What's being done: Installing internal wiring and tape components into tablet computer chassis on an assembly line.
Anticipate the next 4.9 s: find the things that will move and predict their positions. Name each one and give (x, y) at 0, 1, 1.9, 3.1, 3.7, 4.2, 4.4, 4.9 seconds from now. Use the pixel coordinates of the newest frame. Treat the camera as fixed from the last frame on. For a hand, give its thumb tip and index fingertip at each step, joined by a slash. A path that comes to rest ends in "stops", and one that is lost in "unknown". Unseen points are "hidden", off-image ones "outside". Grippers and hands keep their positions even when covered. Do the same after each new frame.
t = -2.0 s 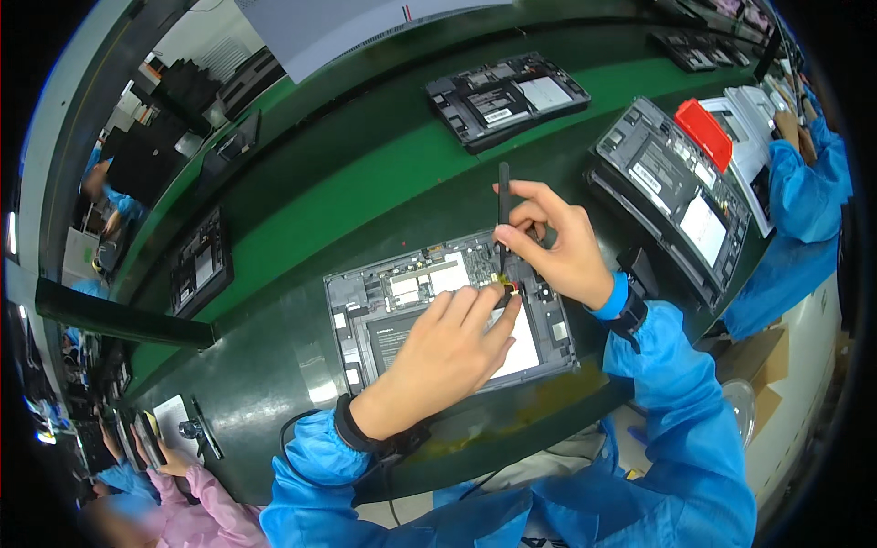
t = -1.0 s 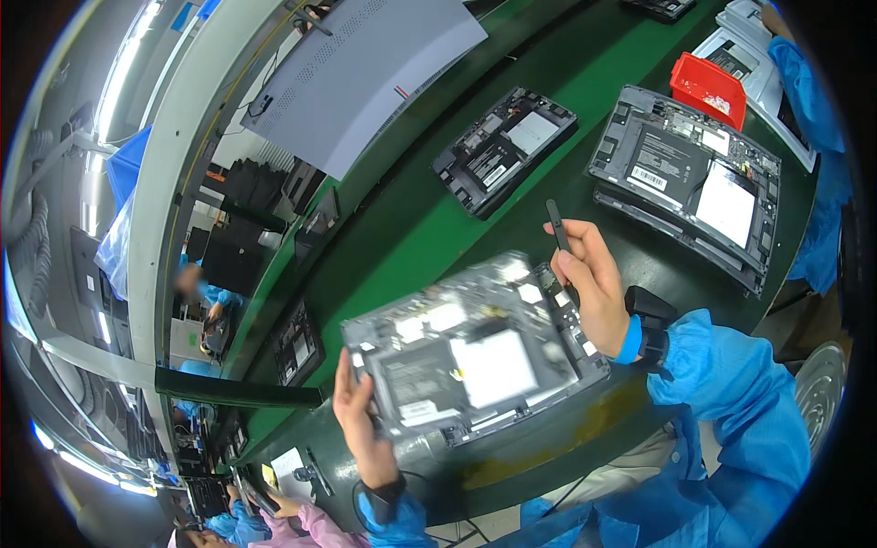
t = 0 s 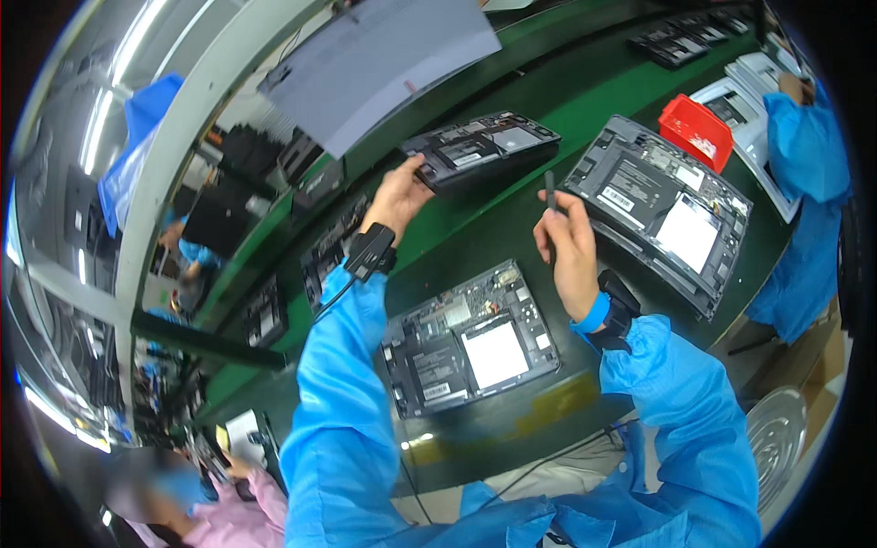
black tweezers: (552, 203) (495, 313) (491, 324) (504, 317) stops
open tablet chassis with battery: (481, 149) (462, 345) stops
left hand: (419, 151)/(430, 152) (462, 381)/(466, 354) (465, 377)/(462, 352) (464, 373)/(462, 349) stops
right hand: (547, 212)/(538, 197) (495, 322)/(503, 304) (504, 331)/(497, 313) (494, 316)/(515, 310) (490, 315)/(510, 312) (494, 318)/(508, 313) (488, 316)/(504, 313) (486, 316)/(503, 313)

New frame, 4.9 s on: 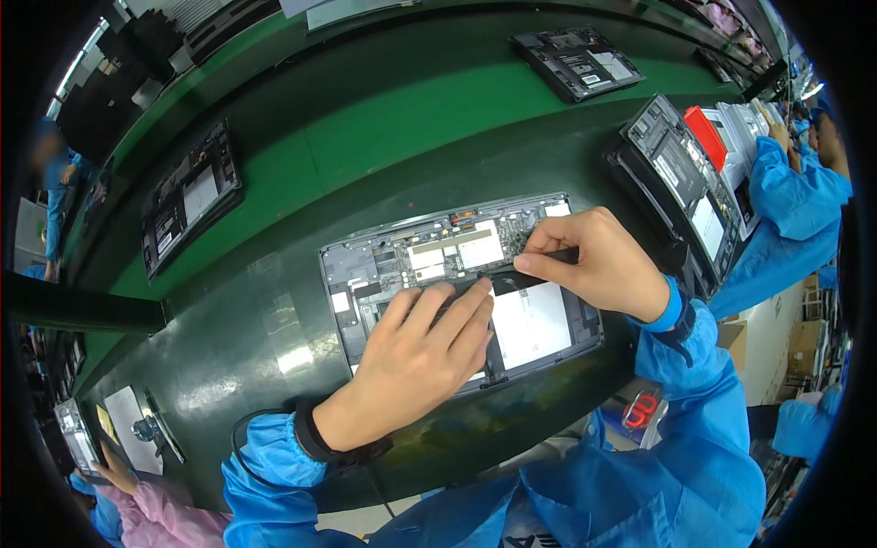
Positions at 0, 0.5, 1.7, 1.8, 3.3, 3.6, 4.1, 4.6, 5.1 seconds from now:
black tweezers: (548, 260) (543, 257) (529, 307) (530, 307) (606, 396) (595, 406) (642, 381) (570, 314) (613, 312)
small yellow tape piece: hidden hidden hidden hidden hidden hidden (575, 373) (495, 328) (495, 343)
left hand: (472, 337)/(483, 302) (472, 337)/(483, 301) (474, 332)/(484, 301) (474, 332)/(484, 301) (529, 442)/(548, 402) (527, 451)/(541, 398) (526, 449)/(548, 411) (466, 393)/(494, 354) (471, 395)/(493, 353)
right hand: (519, 262)/(534, 260) (524, 252)/(536, 244) (526, 285)/(495, 266) (526, 285)/(497, 265) (585, 400)/(608, 386) (568, 406)/(584, 395) (625, 387)/(638, 361) (544, 330)/(554, 308) (584, 326)/(597, 301)

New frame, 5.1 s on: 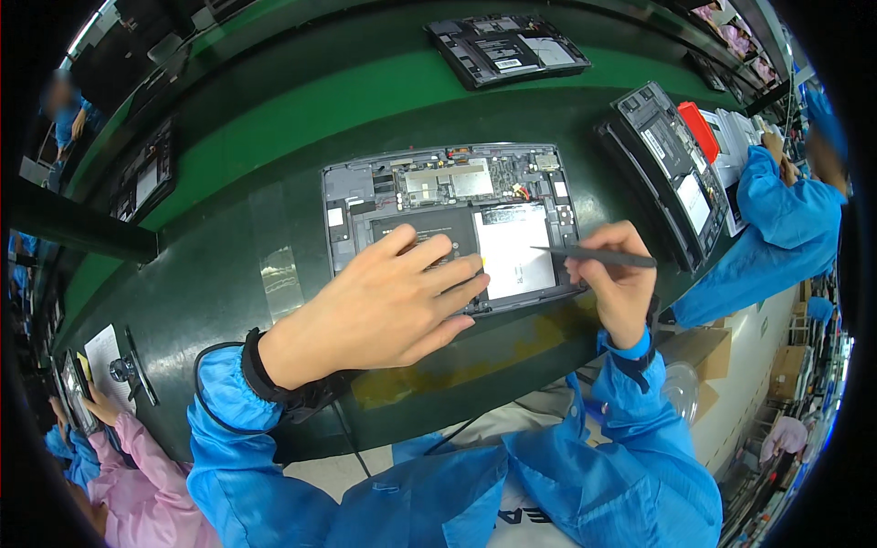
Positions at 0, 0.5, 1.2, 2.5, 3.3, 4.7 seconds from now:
black tweezers: (598, 255) (575, 349) (674, 268) (527, 135) (590, 138) (618, 117)
open tablet chassis with battery: (449, 233) (449, 233) (449, 233) (449, 233) (414, 217) (533, 44)
open tablet chassis with battery: (506, 49) (506, 49) (506, 49) (506, 49) (506, 49) (435, 38)
small yellow tape piece: (482, 262) (478, 254) (478, 254) hidden (446, 264) hidden
small yellow tape piece: hidden hidden (601, 259) (521, 202) (509, 206) hidden
left hand: (455, 323)/(479, 282) (488, 407)/(509, 356) (506, 352)/(517, 288) (514, 267)/(534, 211) (301, 204)/(267, 149) (357, 24)/(368, 33)
right hand: (569, 266)/(582, 244) (547, 357)/(562, 340) (657, 278)/(664, 254) (523, 150)/(524, 106) (587, 147)/(583, 120) (606, 128)/(610, 103)

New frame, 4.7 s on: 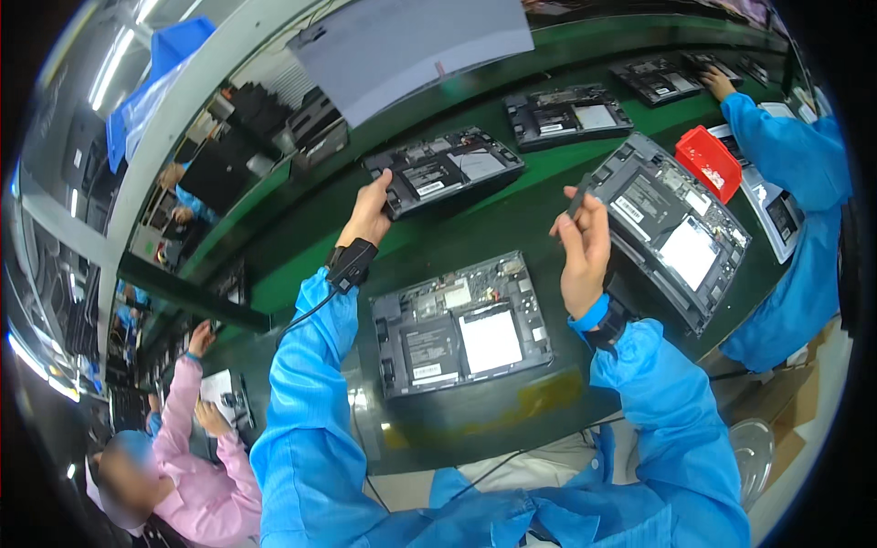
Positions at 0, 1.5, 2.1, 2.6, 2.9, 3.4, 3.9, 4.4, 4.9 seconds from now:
black tweezers: (575, 203) (509, 299) (494, 301) (490, 315) (489, 317) (487, 317) (488, 315) (489, 306) (497, 307)
open tablet chassis with battery: (444, 169) (456, 337) stops
left hand: (386, 171)/(399, 173) (463, 353)/(447, 342) (455, 366)/(461, 344) stops
right hand: (563, 219)/(567, 191) (503, 309)/(508, 293) (509, 308)/(502, 291) (507, 323)/(490, 302) (506, 324)/(488, 304) (502, 323)/(488, 306) (502, 322)/(489, 304) (492, 306)/(506, 298) (486, 306)/(505, 304)

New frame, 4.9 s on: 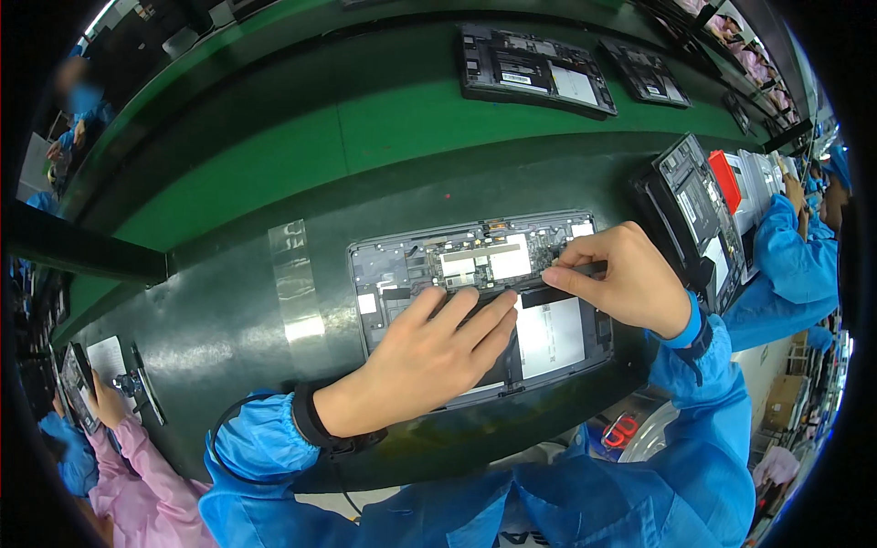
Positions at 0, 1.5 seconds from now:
black tweezers: (559, 278) (558, 323)
right hand: (550, 277)/(564, 274) (541, 303)/(525, 284)

